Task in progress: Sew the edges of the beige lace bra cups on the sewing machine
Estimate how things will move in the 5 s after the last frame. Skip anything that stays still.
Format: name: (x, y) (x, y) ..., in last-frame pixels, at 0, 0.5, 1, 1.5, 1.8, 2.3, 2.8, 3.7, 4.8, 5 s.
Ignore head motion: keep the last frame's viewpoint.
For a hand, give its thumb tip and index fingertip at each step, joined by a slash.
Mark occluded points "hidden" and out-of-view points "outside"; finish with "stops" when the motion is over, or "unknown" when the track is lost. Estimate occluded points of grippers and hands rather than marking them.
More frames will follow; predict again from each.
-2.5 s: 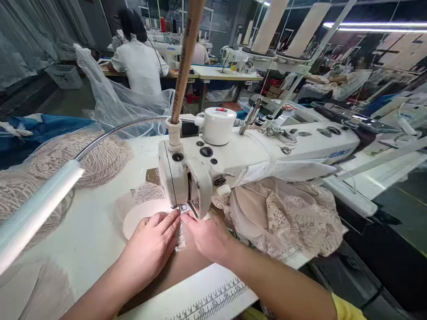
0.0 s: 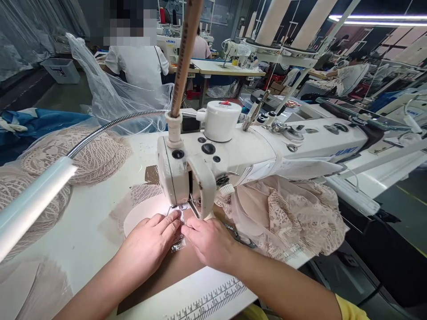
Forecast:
beige lace bra cup with oval pad: (145, 212) (145, 210) (144, 210) (144, 208) (145, 206) (139, 198) (134, 190) (123, 205) stops
left hand: (171, 234)/(178, 226) (176, 228)/(182, 223) (173, 232)/(179, 224) (171, 234)/(182, 224) (171, 232)/(181, 221) (172, 221)/(176, 209) (157, 210)/(159, 195) outside outside outside
right hand: (192, 236)/(188, 238) (194, 231)/(188, 234) (196, 219)/(185, 211) (196, 229)/(185, 226) (194, 228)/(185, 226) (192, 225)/(178, 215) (195, 222)/(180, 218) (190, 225)/(178, 225) stops

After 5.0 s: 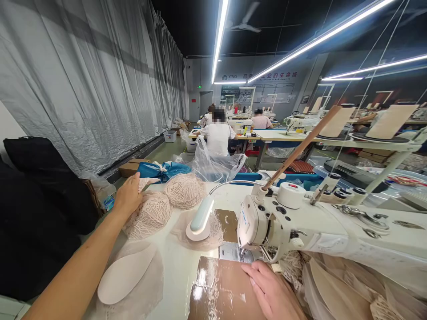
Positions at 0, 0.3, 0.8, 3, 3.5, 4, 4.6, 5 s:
beige lace bra cup with oval pad: (129, 276) (129, 276) (129, 276) (129, 276) (129, 276) (130, 278) (227, 317) (223, 312)
left hand: (141, 190)/(141, 175) (156, 216)/(156, 204) (152, 213)/(149, 206) (164, 201)/(160, 191) (152, 197)/(157, 193) (132, 258)/(123, 258) (230, 280)/(236, 269) (236, 271)/(237, 269)
right hand: (255, 277)/(240, 270) (254, 277)/(240, 271) (253, 278)/(241, 271) (252, 279)/(241, 266) (251, 278)/(241, 266) (255, 278)/(241, 269) (255, 300)/(255, 311) (249, 304)/(251, 307)

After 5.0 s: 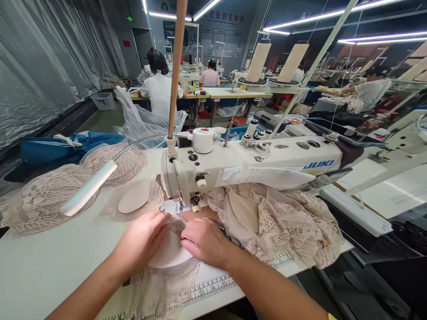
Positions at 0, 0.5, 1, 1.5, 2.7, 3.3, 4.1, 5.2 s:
beige lace bra cup with oval pad: (168, 254) (172, 254) (169, 247) (161, 241) (157, 239) (157, 238) (158, 226) (159, 214)
left hand: (168, 224)/(172, 221) (173, 232)/(179, 217) (171, 226)/(180, 211) (172, 227)/(179, 221) (172, 228)/(184, 220) (173, 224)/(184, 216) (173, 217)/(179, 217) (160, 235)/(158, 236)
right hand: (183, 241)/(185, 243) (184, 231)/(183, 222) (184, 227)/(182, 217) (192, 222)/(183, 221) (189, 221)/(181, 218) (191, 221)/(183, 215) (192, 222)/(183, 216) (191, 232)/(178, 229)

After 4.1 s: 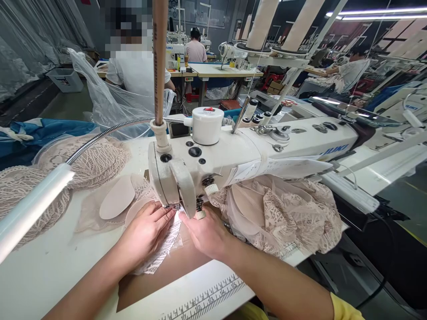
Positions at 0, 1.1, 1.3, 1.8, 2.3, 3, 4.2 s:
beige lace bra cup with oval pad: (152, 231) (151, 218) (150, 219) (150, 221) (149, 220) (150, 222) (150, 224)
left hand: (169, 221)/(176, 219) (156, 247)/(154, 247) (154, 240)/(148, 252) (154, 254)/(164, 255) (147, 263)/(158, 263) (151, 261)/(162, 262) (168, 226)/(179, 218)
right hand: (192, 223)/(180, 218) (192, 235)/(177, 234) (192, 235)/(178, 237) (191, 233)/(179, 234) (192, 235)/(177, 238) (189, 245)/(177, 251) (192, 225)/(179, 214)

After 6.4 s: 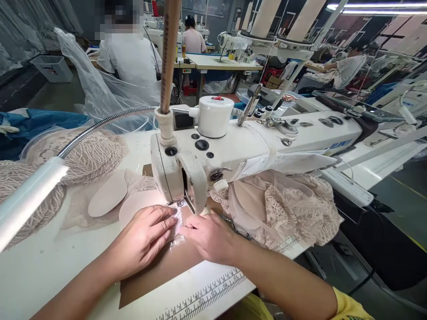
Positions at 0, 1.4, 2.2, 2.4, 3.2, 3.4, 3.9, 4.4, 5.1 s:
beige lace bra cup with oval pad: (147, 216) (147, 214) (146, 209) (146, 209) (141, 201) (141, 201) (157, 224) (148, 225) (142, 222)
left hand: (167, 232)/(179, 221) (171, 232)/(182, 223) (172, 223)/(176, 221) (170, 225)/(181, 217) (165, 215)/(172, 214) (164, 216)/(168, 216) (171, 254)/(171, 235) (174, 237)/(180, 240) (174, 229)/(181, 220)
right hand: (195, 236)/(185, 234) (194, 236)/(189, 236) (198, 231)/(191, 230) (199, 229)/(191, 229) (194, 218)/(186, 218) (195, 218)/(182, 213) (192, 215)/(187, 216) (188, 233)/(190, 236) (189, 231)/(193, 235)

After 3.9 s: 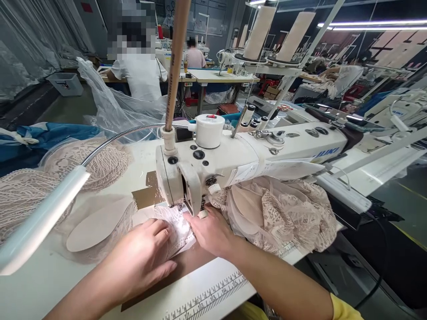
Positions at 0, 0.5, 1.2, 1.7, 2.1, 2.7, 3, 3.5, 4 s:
beige lace bra cup with oval pad: (159, 228) (151, 229) (145, 226) (144, 223) (142, 220) (139, 215) (138, 209) (138, 204) (148, 252)
left hand: (172, 257)/(172, 239) (175, 239)/(181, 244) (175, 233)/(182, 224) (172, 228)/(176, 226) (171, 231)/(180, 221) (168, 228)/(180, 219) (163, 220)/(170, 222) (165, 219)/(168, 205) (167, 287)/(183, 275)
right hand: (193, 220)/(187, 221) (188, 237)/(190, 240) (189, 235)/(193, 239) (190, 232)/(195, 239) (190, 230)/(192, 236) (191, 228)/(188, 230) (189, 227)/(183, 219) (210, 236)/(211, 240) (237, 237)/(221, 224)

